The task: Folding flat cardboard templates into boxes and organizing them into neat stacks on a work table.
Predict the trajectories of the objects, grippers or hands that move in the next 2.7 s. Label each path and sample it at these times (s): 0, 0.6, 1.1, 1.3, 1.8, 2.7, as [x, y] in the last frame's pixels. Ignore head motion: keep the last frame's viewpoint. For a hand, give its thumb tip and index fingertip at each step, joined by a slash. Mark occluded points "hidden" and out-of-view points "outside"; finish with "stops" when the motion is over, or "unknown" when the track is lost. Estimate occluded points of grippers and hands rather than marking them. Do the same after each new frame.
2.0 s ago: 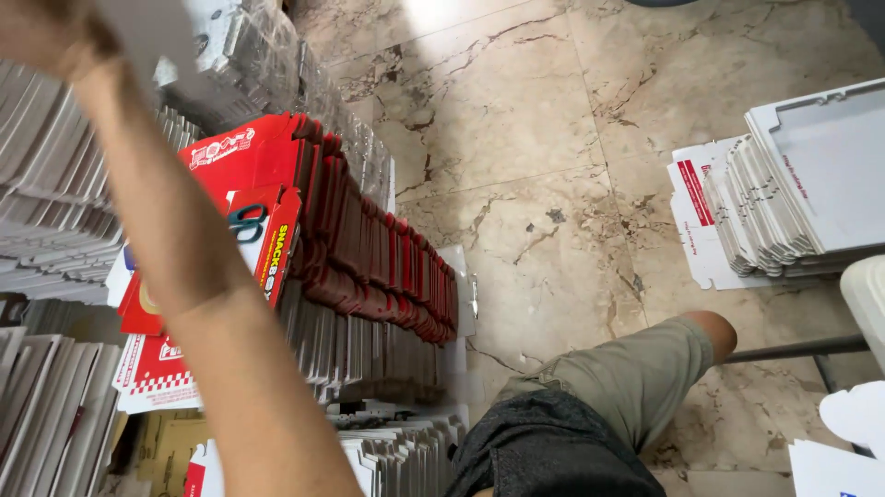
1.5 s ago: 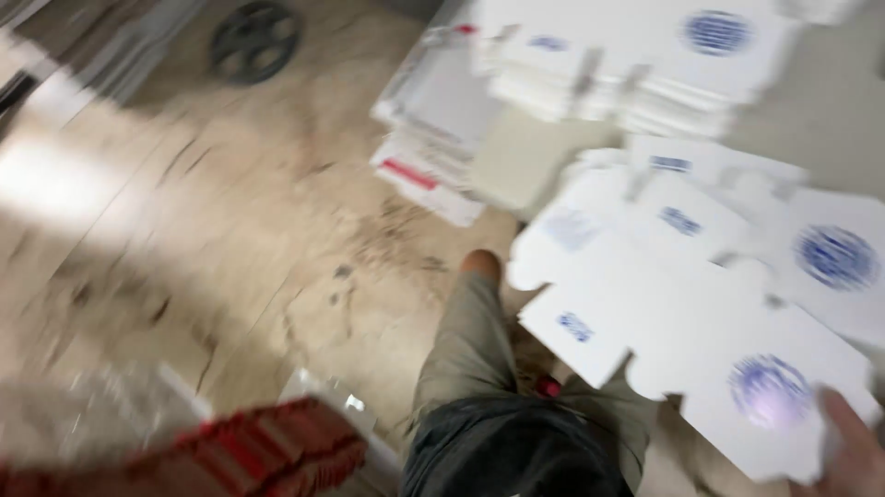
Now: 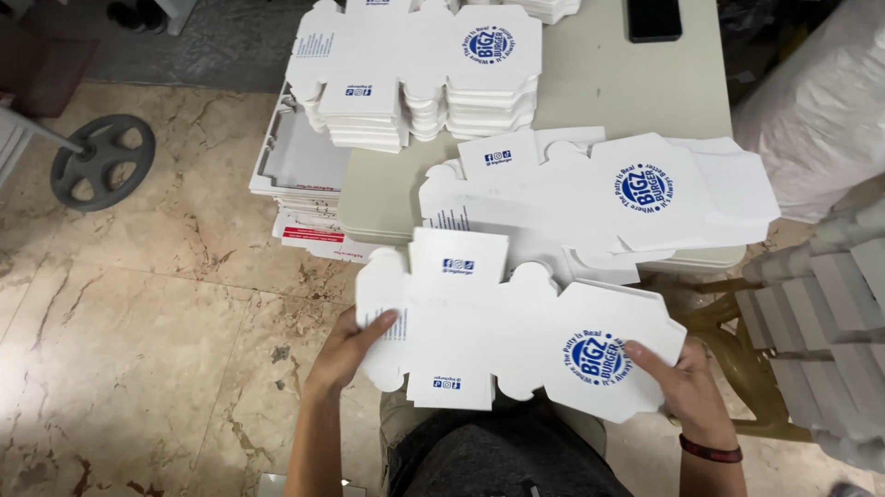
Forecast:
bundle of white burger box templates: [514, 335] [486, 386] [502, 384] [503, 397] [507, 384] [607, 461]
left hand: [392, 315]/[401, 313] [377, 407]/[385, 393] [421, 399]/[417, 367] [416, 398]/[407, 360] [415, 390]/[411, 367] [516, 415]/[541, 396]
right hand: [628, 351]/[618, 336] [585, 397]/[586, 377] [616, 405]/[622, 374] [616, 410]/[631, 379] [613, 402]/[626, 387] [758, 456]/[746, 418]

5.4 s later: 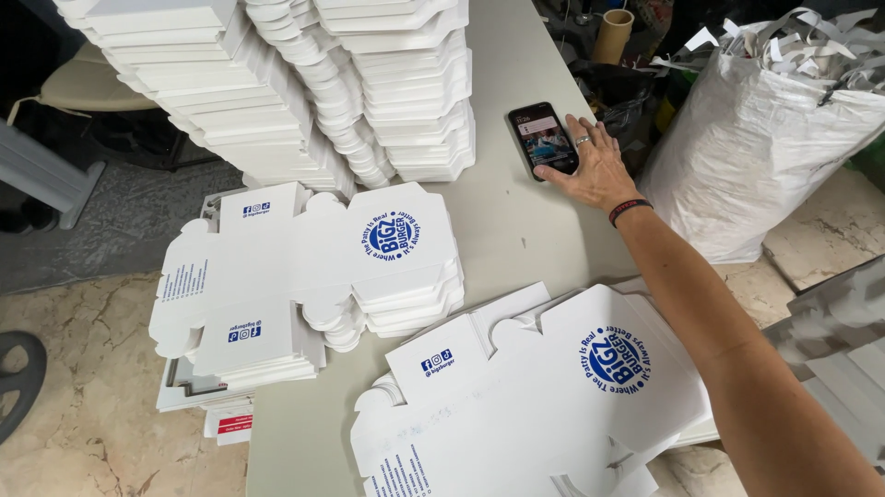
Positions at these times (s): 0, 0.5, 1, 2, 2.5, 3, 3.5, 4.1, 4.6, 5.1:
right hand: [534, 170]/[568, 119] [536, 170]/[568, 120] [682, 214]/[657, 202] outside outside outside outside outside outside outside

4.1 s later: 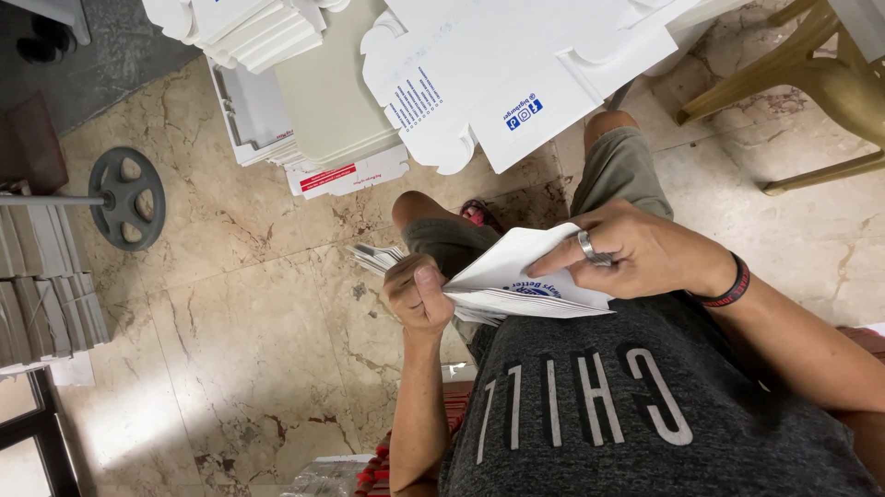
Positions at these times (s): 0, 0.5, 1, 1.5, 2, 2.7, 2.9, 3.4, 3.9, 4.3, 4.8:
bundle of white burger box templates: [495, 280] [493, 280] [494, 280] [488, 279] [491, 276] [486, 276] [486, 275] [485, 278] [501, 273] [510, 238] [545, 240]
thin batch of white burger box templates: hidden hidden hidden hidden hidden hidden hidden hidden hidden [466, 349] [409, 360]
left hand: [419, 267]/[438, 300] [420, 265]/[440, 297] [422, 265]/[440, 296] [424, 259]/[443, 291] [425, 260]/[444, 291] [428, 256]/[447, 290] [429, 259]/[446, 291] [427, 263]/[445, 295] [473, 327]/[473, 262] [506, 393]/[495, 366] [422, 365]/[401, 344]
right hand: [567, 271]/[528, 265] [568, 309]/[532, 272] [565, 296]/[530, 269] [559, 316]/[526, 268] [556, 299]/[523, 262] [550, 306]/[522, 256] [552, 307]/[525, 259] [548, 305]/[523, 264] [558, 287]/[542, 238] [591, 224]/[575, 183] [625, 215]/[631, 184]

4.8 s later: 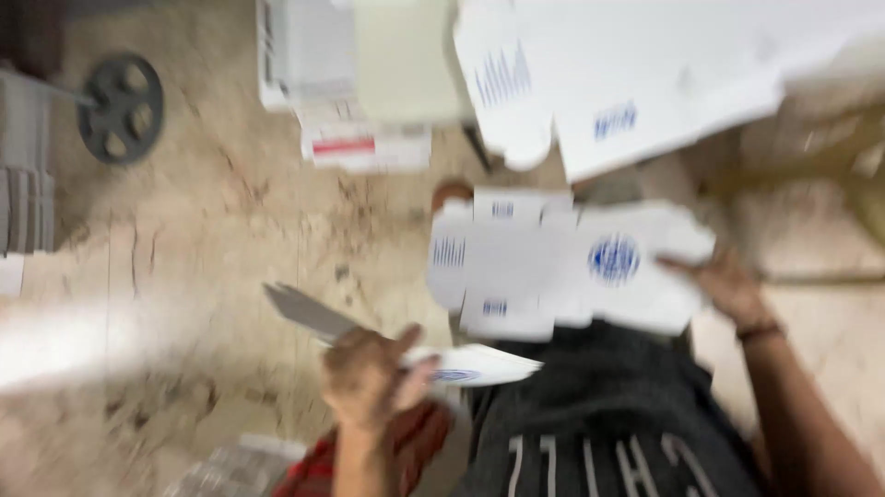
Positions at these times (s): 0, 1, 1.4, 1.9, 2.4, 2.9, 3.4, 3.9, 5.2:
bundle of white burger box templates: [567, 265] [564, 246] [561, 269] [568, 271] [550, 273] [672, 48] [705, 40] [704, 61] outside
thin batch of white burger box templates: [408, 348] outside outside stops
pile of white burger box templates: [636, 62] [636, 62] [636, 62] [636, 62] [636, 62] hidden hidden hidden outside
left hand: [431, 355]/[412, 327] outside [397, 240]/[391, 242] [471, 243]/[450, 226] [425, 283]/[412, 262] [473, 80]/[457, 60] [588, 26]/outside outside [414, 16]/outside
right hand: [659, 261]/[668, 233] [647, 227]/[675, 232] [652, 267]/[641, 240] [655, 275]/[652, 259] [706, 268]/[707, 245] outside outside outside outside

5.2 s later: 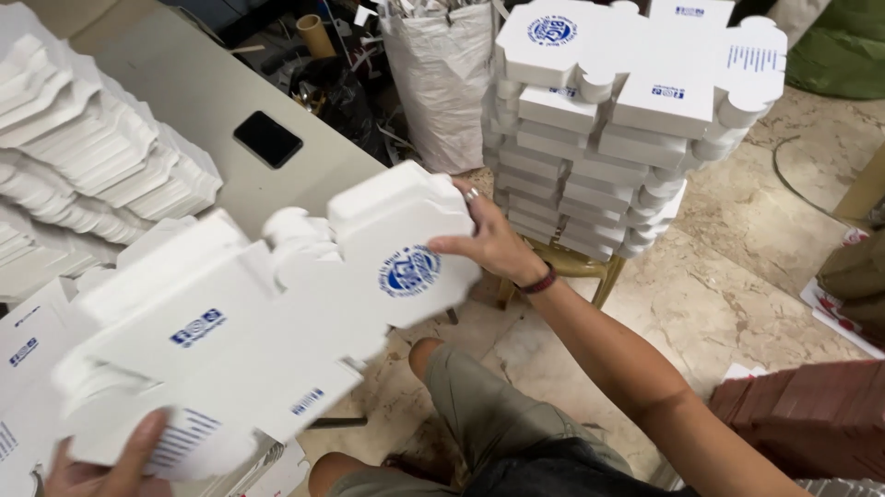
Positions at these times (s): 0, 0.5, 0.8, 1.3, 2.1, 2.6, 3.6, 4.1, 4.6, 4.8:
bundle of white burger box templates: [277, 331] [252, 320] [255, 307] [279, 310] [297, 314] [427, 182] [634, 53] [619, 63] [514, 33] [514, 33]
pile of white burger box templates: [263, 283] [236, 282] [229, 270] [242, 280] [255, 285] hidden hidden hidden hidden hidden
left hand: [163, 429]/[126, 404] [161, 400]/[60, 385] [171, 378]/[113, 361] [185, 395]/[96, 382] [199, 409]/[120, 392] [293, 190]/[280, 166] outside/[513, 16] outside [431, 357]/[414, 327] [365, 492]/[335, 486]
right hand: [432, 247]/[429, 186] [388, 244]/[391, 179] [396, 232]/[394, 201] [406, 224]/[401, 173] [414, 227]/[405, 197] [631, 144]/[636, 130] [793, 21]/[794, 109] [795, 46]/[783, 111] unknown

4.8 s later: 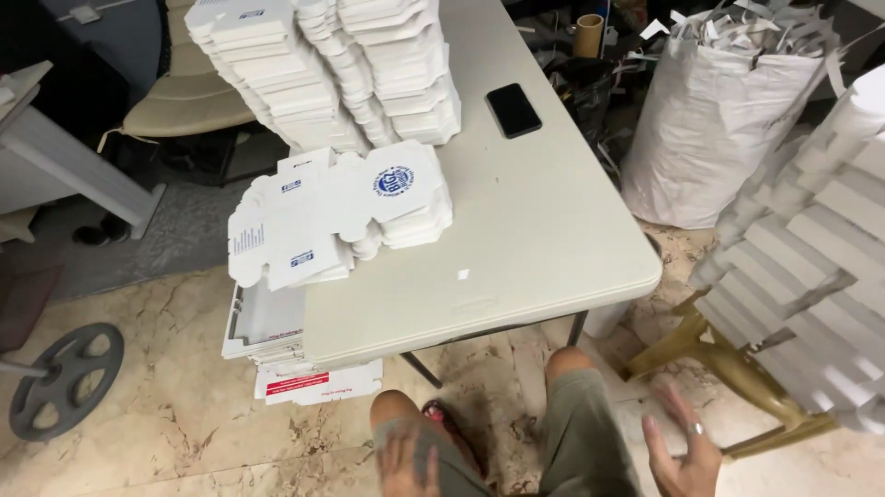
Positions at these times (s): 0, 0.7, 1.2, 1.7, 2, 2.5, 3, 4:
black smartphone: [513, 110] [513, 110] [513, 110] [513, 110] [503, 100] [510, 104] [592, 157] outside
left hand: [438, 442]/[418, 419] [414, 332]/[416, 318] [403, 281]/[404, 298] [485, 245]/[486, 234] [507, 227]/[507, 213] [508, 230]/[509, 224] [509, 238]/[510, 228] [465, 276]/[470, 271]
right hand: [649, 414]/[670, 383] [470, 319]/[465, 270] [570, 242]/[573, 247] [526, 122]/[556, 115] [492, 129]/[523, 95] [502, 123]/[532, 96] [597, 181]/[615, 160] outside

